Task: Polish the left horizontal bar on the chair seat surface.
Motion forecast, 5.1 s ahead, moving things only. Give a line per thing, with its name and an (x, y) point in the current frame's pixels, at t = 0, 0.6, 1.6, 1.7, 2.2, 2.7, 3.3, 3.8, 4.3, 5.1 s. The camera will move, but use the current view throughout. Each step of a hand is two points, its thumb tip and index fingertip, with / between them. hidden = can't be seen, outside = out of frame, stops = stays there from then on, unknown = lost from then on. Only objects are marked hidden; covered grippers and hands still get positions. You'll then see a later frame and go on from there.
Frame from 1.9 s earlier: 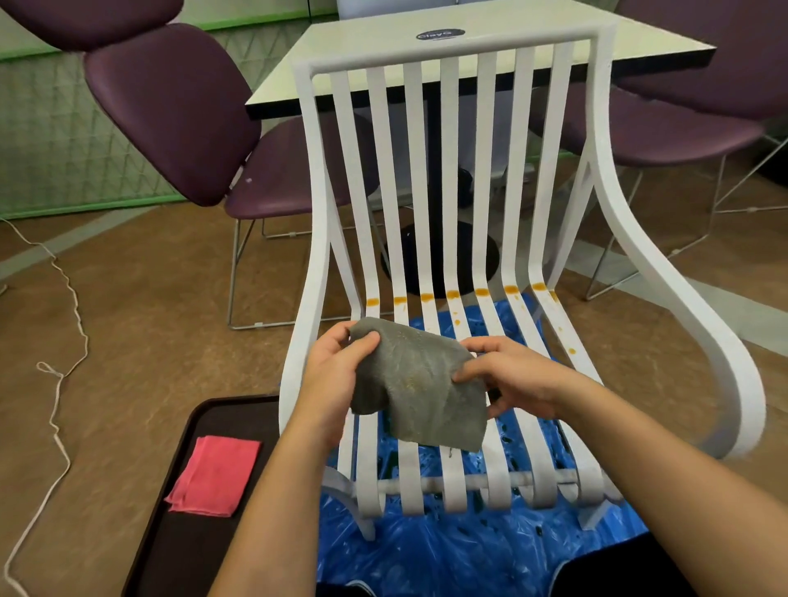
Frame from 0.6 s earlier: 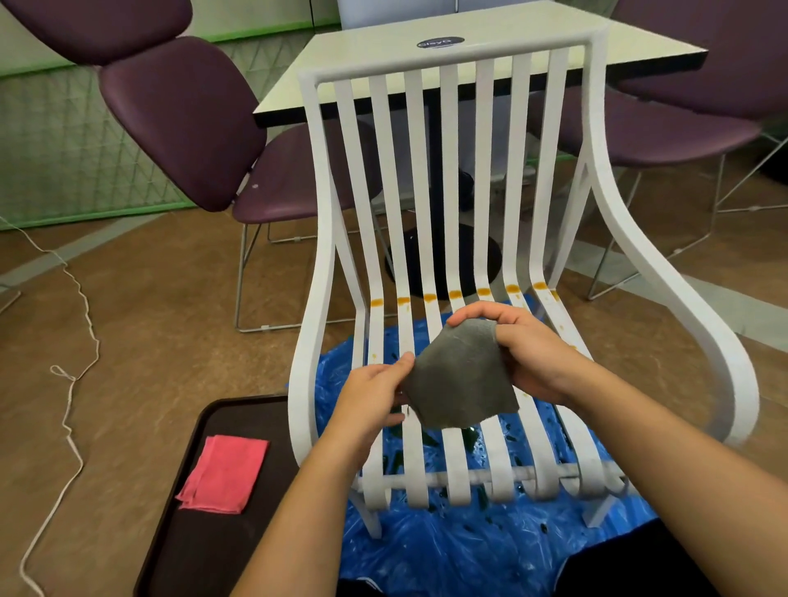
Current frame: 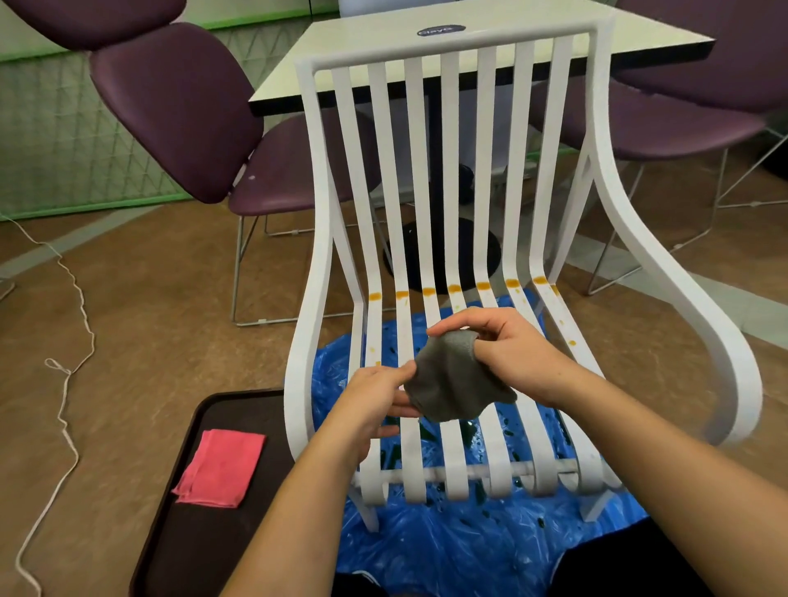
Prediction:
gray cleaning cloth: (453, 375) (430, 352) (445, 381) (438, 382) (427, 372) (427, 380) (357, 366) (383, 393) (375, 363) (376, 325)
left hand: (414, 359)/(414, 373) (391, 318)/(400, 321) (410, 359)/(415, 351) (401, 355)/(404, 348) (394, 354)/(390, 347) (403, 326)/(434, 349) (365, 370)/(358, 362) (387, 392)/(380, 388) (383, 378)/(366, 356) (382, 336)/(369, 323)
right hand: (470, 340)/(427, 332) (466, 342)/(455, 315) (455, 340)/(453, 319) (456, 347)/(452, 331) (456, 341)/(458, 342) (434, 337)/(433, 339) (444, 380)/(457, 383) (439, 423)/(445, 393) (434, 406)/(459, 390) (433, 399)/(448, 391)

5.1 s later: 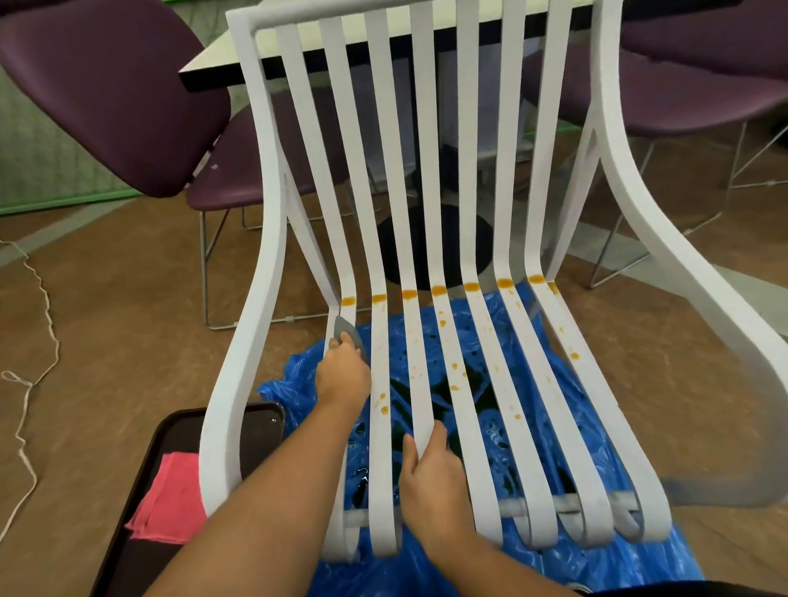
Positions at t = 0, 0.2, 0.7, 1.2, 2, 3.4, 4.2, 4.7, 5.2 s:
gray cleaning cloth: (347, 336) (351, 317) (350, 294) (348, 357) (346, 408) (343, 338) (346, 398) (357, 308) (349, 331)
left hand: (354, 350)/(340, 334) (356, 328)/(343, 314) (351, 311)/(340, 296) (351, 372)/(336, 343) (348, 425)/(328, 390) (359, 375)/(352, 325) (336, 401)/(334, 395) (356, 318)/(347, 311) (345, 340)/(340, 333)
right hand: (408, 431)/(429, 418) (412, 430)/(433, 413) (410, 428)/(435, 406) (408, 438)/(433, 412) (414, 459)/(428, 427) stops

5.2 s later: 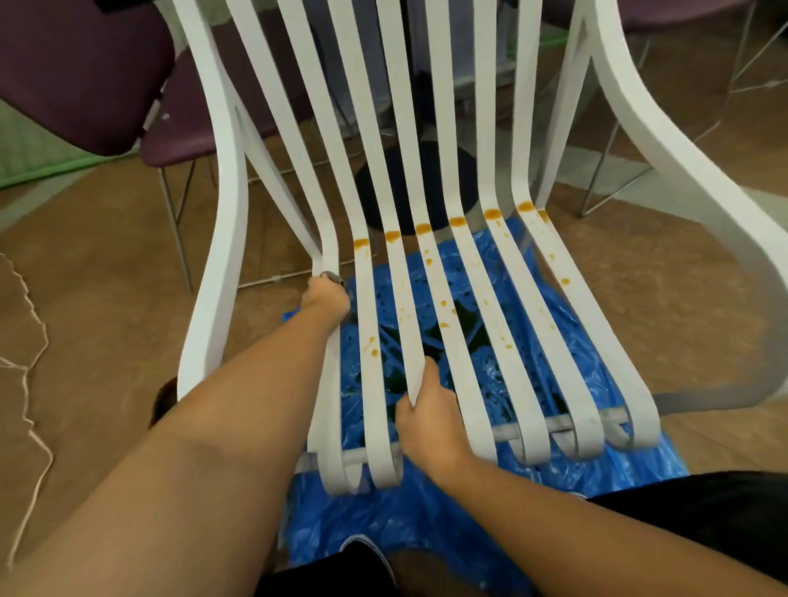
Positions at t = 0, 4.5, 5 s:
gray cleaning cloth: (332, 279) (372, 324) (369, 286)
left hand: (330, 289)/(324, 283) (368, 336)/(363, 329) unknown

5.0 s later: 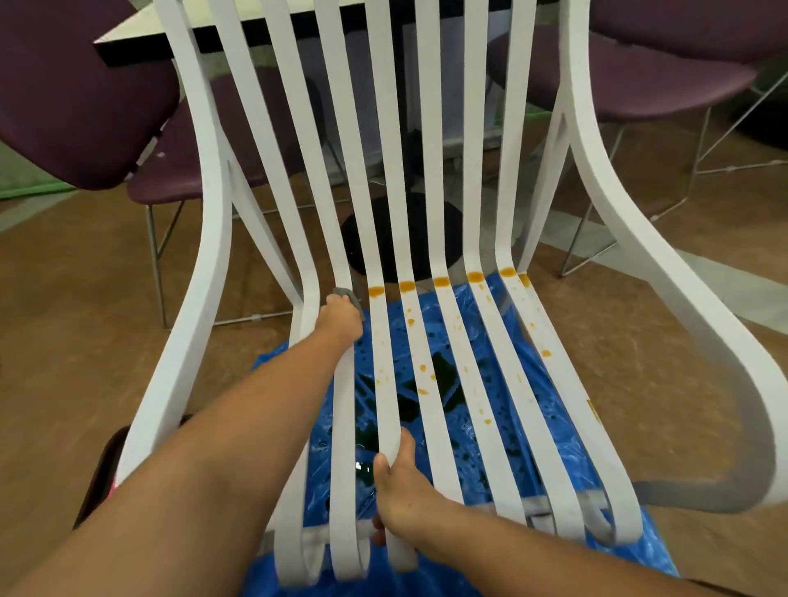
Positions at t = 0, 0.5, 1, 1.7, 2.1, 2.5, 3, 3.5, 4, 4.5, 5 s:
gray cleaning cloth: (348, 342) (348, 306) (348, 415) (349, 560) (355, 579) (348, 525) (350, 404) (343, 301) (343, 289) (345, 372) (321, 365)
right hand: (378, 451)/(394, 418) (380, 453)/(400, 421) (379, 452)/(392, 424) (376, 453)/(395, 425) (377, 455)/(396, 427) (381, 454)/(394, 429) (375, 456)/(385, 436) (377, 453)/(392, 426) stops

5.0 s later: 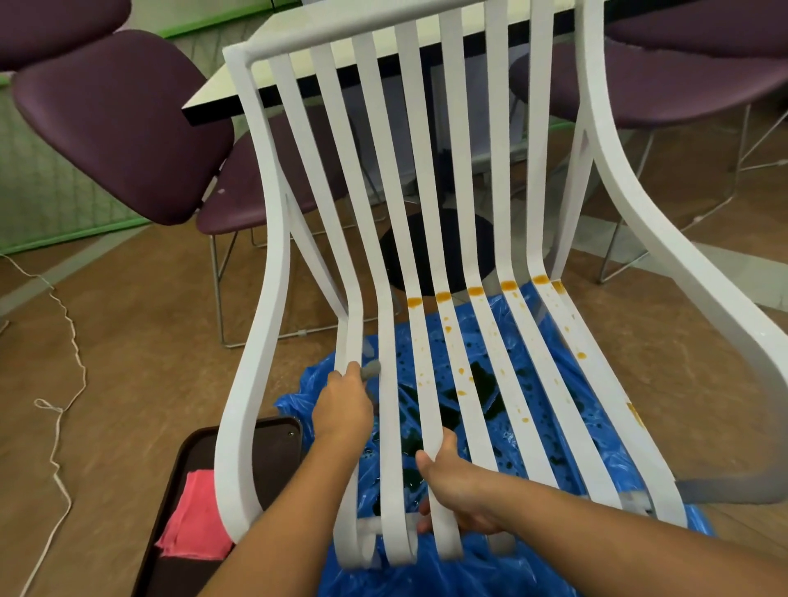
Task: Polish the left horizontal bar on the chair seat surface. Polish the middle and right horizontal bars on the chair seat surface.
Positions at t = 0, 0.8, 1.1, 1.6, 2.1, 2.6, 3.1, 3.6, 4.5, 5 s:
gray cleaning cloth: (368, 370) (371, 287) (385, 310) (393, 429) (410, 466) (413, 432) (439, 441) (438, 487) (424, 391) (421, 374)
left hand: (355, 381)/(354, 374) (368, 295)/(368, 289) (370, 328)/(380, 310) (374, 452)/(397, 425) (406, 446)/(419, 430) (410, 406)/(409, 402) (414, 422)/(412, 419) (397, 484)/(406, 471) (362, 421)/(341, 400) (377, 411)/(340, 397)
right hand: (417, 448)/(436, 424) (418, 455)/(435, 430) (421, 451)/(435, 432) (434, 454)/(440, 439) (417, 427)/(404, 434) (428, 403)/(413, 401) (443, 403)/(437, 401) (445, 454)/(430, 427) (416, 397)/(435, 399) (413, 390)/(445, 360)

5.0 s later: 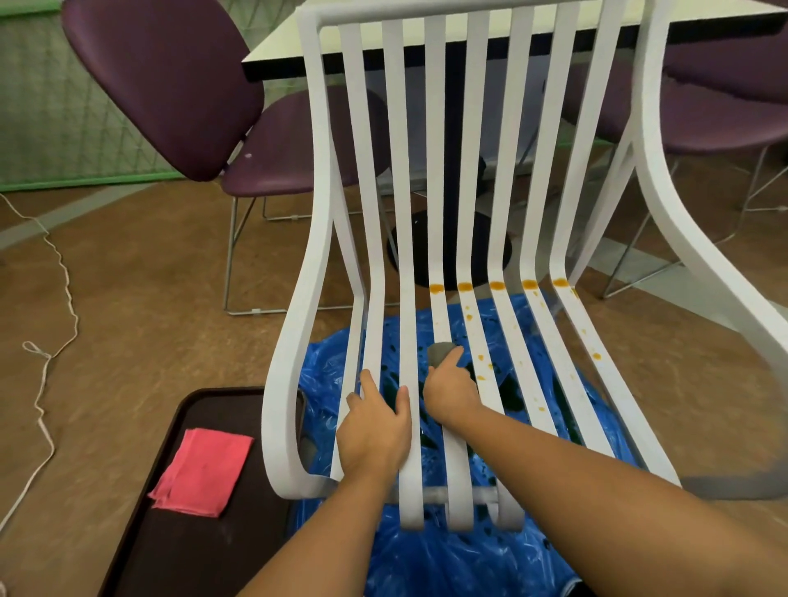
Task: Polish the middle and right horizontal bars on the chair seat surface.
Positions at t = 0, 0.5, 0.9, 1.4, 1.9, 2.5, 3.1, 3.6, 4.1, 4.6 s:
gray cleaning cloth: (441, 356) (446, 378) (437, 317) (436, 276) (435, 320) (439, 286) (443, 336) (450, 462) (442, 439) (436, 335)
left hand: (401, 385)/(363, 368) (401, 383)/(363, 369) (402, 378)/(367, 362) (404, 375)/(366, 355) (404, 377)/(367, 357) (403, 375)/(367, 356) (404, 379)/(366, 361) (408, 428)/(396, 440) (411, 451)/(393, 435) (421, 439)/(408, 392)
right hand: (433, 371)/(466, 346) (430, 412)/(454, 355) (430, 351)/(453, 300) (427, 292)/(437, 287) (432, 351)/(446, 313) (431, 312)/(436, 280) (433, 361)/(437, 333) (437, 482)/(442, 451) (438, 449)/(445, 430) (435, 362)/(437, 330)

